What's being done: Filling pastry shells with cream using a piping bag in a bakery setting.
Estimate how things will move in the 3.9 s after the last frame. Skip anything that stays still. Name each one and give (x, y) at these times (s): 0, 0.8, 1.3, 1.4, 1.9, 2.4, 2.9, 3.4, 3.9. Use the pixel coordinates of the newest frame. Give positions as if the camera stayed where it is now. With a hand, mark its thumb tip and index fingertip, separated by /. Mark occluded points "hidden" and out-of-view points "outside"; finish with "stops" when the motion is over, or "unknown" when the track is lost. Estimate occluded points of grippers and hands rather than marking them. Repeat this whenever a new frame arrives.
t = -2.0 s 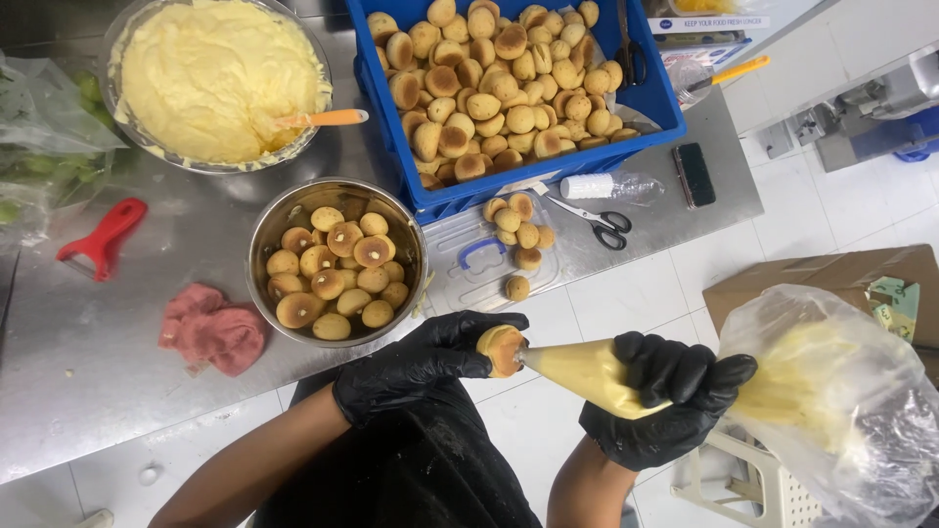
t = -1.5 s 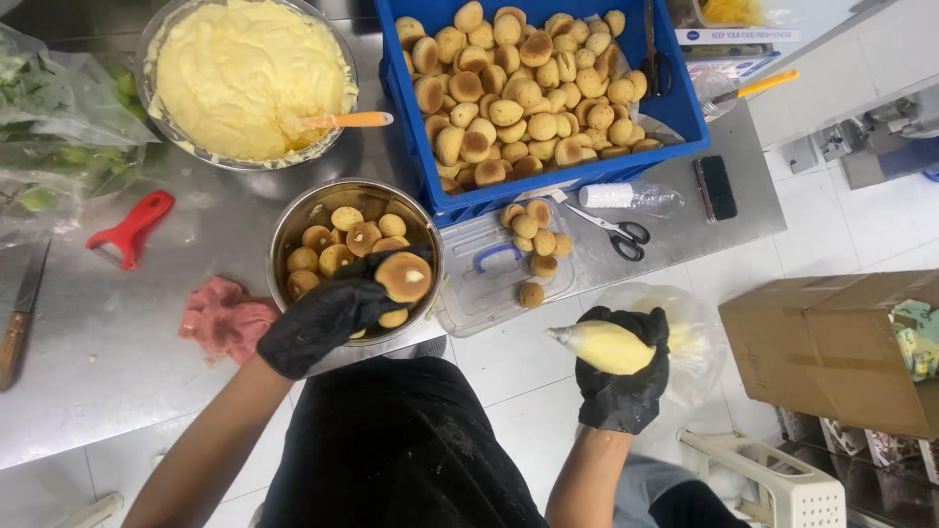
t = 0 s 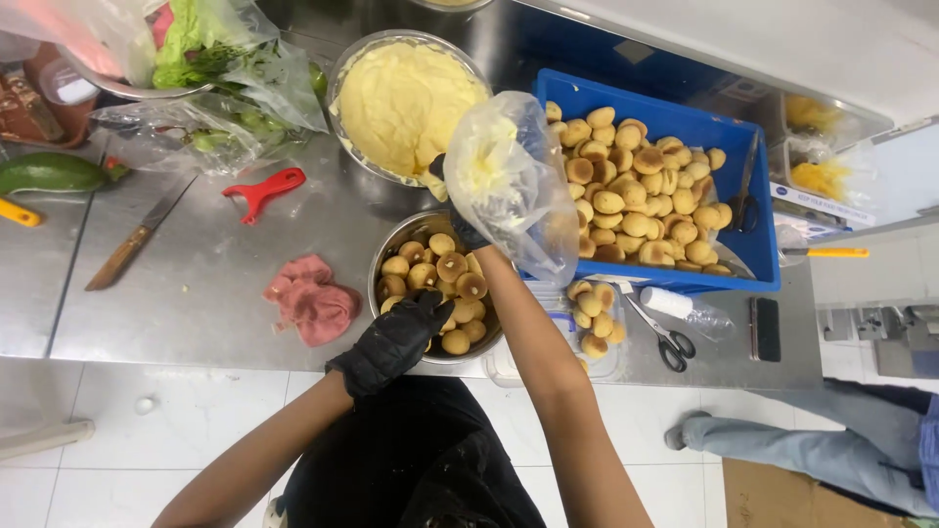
clear piping bag of yellow cream: (491, 176) (800, 521) (785, 454) (785, 456) (763, 477) (775, 470) (764, 468) (792, 467) (712, 405)
round golden pastry shell: hidden hidden (612, 365) (604, 365) (577, 363) (573, 363) (575, 361) (570, 352) (524, 287)
left hand: (432, 329)/(451, 299) (607, 300)/(601, 298) (608, 383)/(625, 354) (601, 382)/(618, 355) (571, 397)/(588, 338) (569, 397)/(584, 340) (572, 373)/(587, 347) (564, 353)/(579, 339) (521, 295)/(531, 277)
right hand: (470, 159)/(455, 159) outside/(825, 501) (799, 453)/(771, 429) (794, 454)/(757, 431) (770, 474)/(686, 445) (726, 454)/(744, 448) (695, 454)/(754, 449) (831, 469)/(738, 469) (737, 391)/(704, 408)

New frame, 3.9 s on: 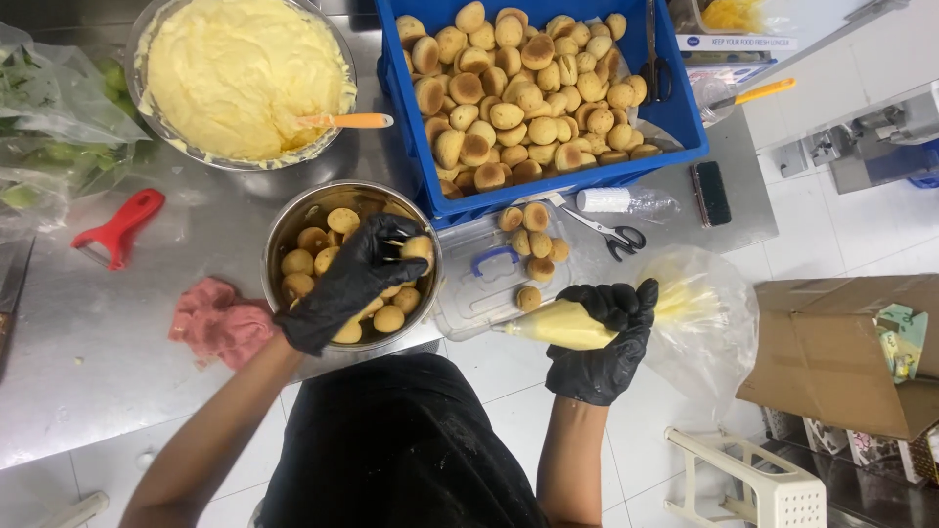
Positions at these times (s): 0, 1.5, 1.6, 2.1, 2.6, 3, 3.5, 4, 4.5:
clear piping bag of yellow cream: (638, 315) (732, 340) (723, 335) (704, 379) (706, 376) (708, 356) (670, 323) (694, 374) (715, 431)
round golden pastry shell: (511, 219) (521, 310) (514, 313) (511, 333) (505, 339) (504, 339) (490, 321) (425, 294) (373, 273)
left hand: (412, 265)/(426, 239) (529, 344)/(538, 287) (524, 351)/(532, 292) (525, 369)/(530, 289) (521, 374)/(521, 292) (518, 379)/(523, 295) (491, 370)/(506, 301) (454, 304)/(466, 258) (526, 318)/(529, 299)
right hand: (659, 293)/(631, 321) (737, 330)/(684, 341) (724, 331)/(673, 343) (695, 361)/(617, 372) (696, 360)/(613, 382) (714, 345)/(639, 375) (674, 307)/(636, 347) (685, 346)/(669, 367) (711, 397)/(692, 415)

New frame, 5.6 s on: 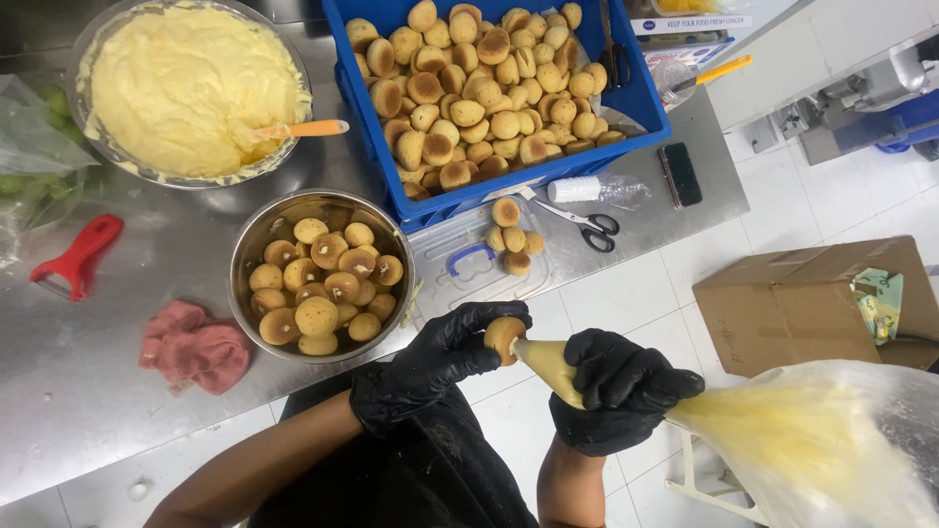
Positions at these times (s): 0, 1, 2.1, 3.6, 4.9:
clear piping bag of yellow cream: (697, 406) (626, 327) (708, 386) (652, 373) (660, 318)
round golden pastry shell: (505, 339) (474, 316) (335, 296) stops
round golden pastry shell: (516, 263) (516, 263) hidden (489, 337) (448, 318)
left hand: (498, 355)/(516, 314) (457, 320)/(486, 298) (502, 279)/(503, 269) (503, 367)/(498, 297) (459, 342)/(453, 276)
right hand: (694, 388)/(617, 393) (629, 304)/(601, 342) (708, 372)/(704, 359) (618, 354)/(576, 348) (660, 302)/(603, 319)

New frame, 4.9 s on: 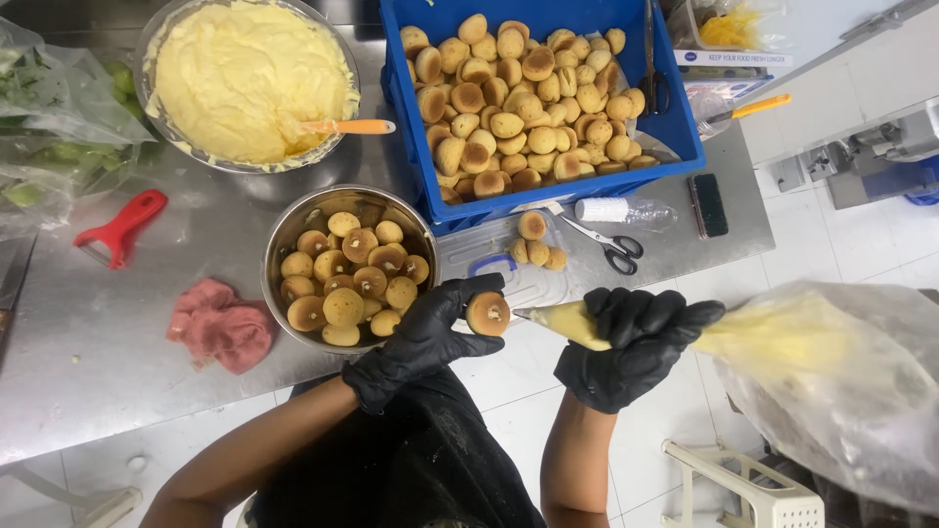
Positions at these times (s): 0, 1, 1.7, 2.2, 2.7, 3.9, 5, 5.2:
clear piping bag of yellow cream: (704, 331) (594, 228) (558, 228) (549, 292) (556, 250) (722, 324) (785, 420) (774, 452)
round golden pastry shell: (489, 312) (388, 302) stops
round golden pastry shell: (537, 252) (537, 252) (537, 252) (537, 252) (537, 252) (537, 252) (552, 328) (545, 331)
left hand: (495, 337)/(494, 272) (466, 300)/(491, 235) (520, 186)/(547, 185) (538, 200)/(557, 200) (554, 212)/(563, 213) (590, 246)/(608, 217) (559, 343)/(577, 309) (552, 357)/(568, 313)
right hand: (706, 316)/(645, 327) (599, 278)/(549, 256) (622, 216)/(577, 180) (614, 296)/(598, 267) (580, 242)/(559, 218) (691, 322)/(679, 337) (802, 395)/(710, 414) (789, 422)/(684, 430)

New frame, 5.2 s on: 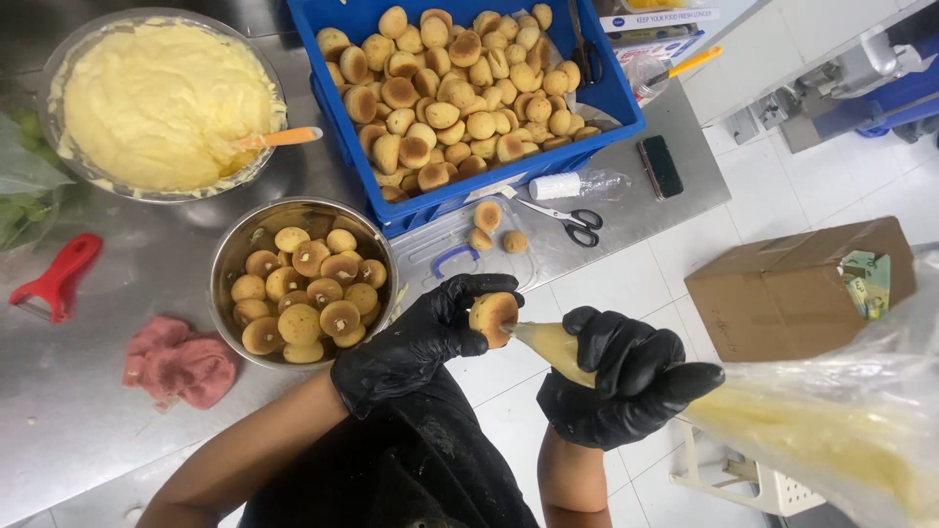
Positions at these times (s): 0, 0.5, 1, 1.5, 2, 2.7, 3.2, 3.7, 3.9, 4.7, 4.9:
clear piping bag of yellow cream: (712, 399) (682, 417) (679, 406) (642, 341) (584, 290) (553, 292) (553, 291) (584, 277) (604, 273) (679, 317) (681, 297)
round golden pastry shell: (493, 318) (489, 333) (485, 337) (457, 304) (401, 283) (232, 222) (130, 186) (255, 274) (260, 285) (272, 285) (272, 285)
round golden pastry shell: (480, 239) (480, 239) (480, 239) (480, 239) (480, 239) (480, 239) (480, 239) (480, 239) (480, 239) (487, 242) (509, 273)
left hand: (498, 343)/(512, 297) (485, 365)/(504, 306) (482, 369)/(500, 308) (466, 344)/(465, 276) (421, 324)/(405, 249) (138, 150)/(121, 88) (119, 199)/(150, 137) (265, 293)/(257, 205) (281, 245)/(295, 238) (496, 258)/(479, 235) (510, 291)/(495, 251)
right hand: (721, 368)/(630, 393) (686, 402)/(584, 413) (685, 383)/(588, 401) (630, 297)/(570, 307) (552, 244)/(521, 293) (529, 237)/(502, 271) (523, 240)/(501, 274) (558, 246)/(543, 274) (583, 250)/(563, 266) (662, 300)/(631, 314) (666, 280)/(623, 306)

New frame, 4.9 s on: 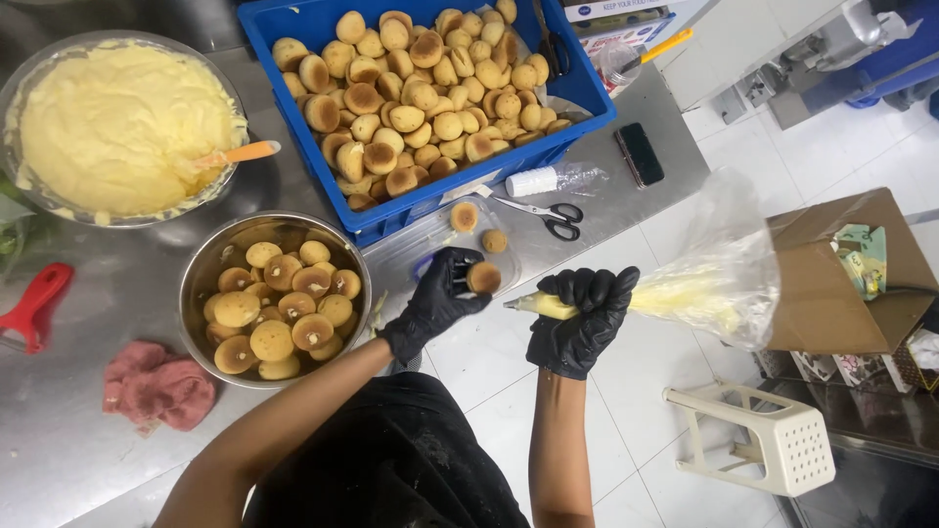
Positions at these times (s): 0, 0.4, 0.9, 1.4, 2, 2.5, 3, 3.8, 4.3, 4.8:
clear piping bag of yellow cream: (653, 296) (637, 309) (626, 301) (597, 253) (579, 232) (608, 277) (590, 268) (578, 265) (571, 248) (552, 237)
round golden pastry shell: (483, 277) (450, 301) (438, 309) (433, 308) (414, 309) (262, 219) (137, 144) (216, 237) (266, 296) (334, 284)
left hand: (485, 296)/(469, 255) (464, 333)/(455, 273) (456, 343)/(441, 280) (456, 339)/(438, 278) (435, 338)/(417, 276) (130, 155)/(116, 117) (161, 171)/(138, 117) (70, 239)/(64, 205) (274, 310)/(266, 253) (333, 295)/(339, 265)
right hand: (637, 279)/(595, 308) (609, 284)/(555, 319) (589, 291)/(527, 326) (558, 250)/(518, 286) (563, 238)/(527, 292) (604, 273)/(574, 318) (578, 268)/(559, 311) (564, 272)/(547, 311) (586, 267)/(539, 261) (536, 278)/(503, 262)

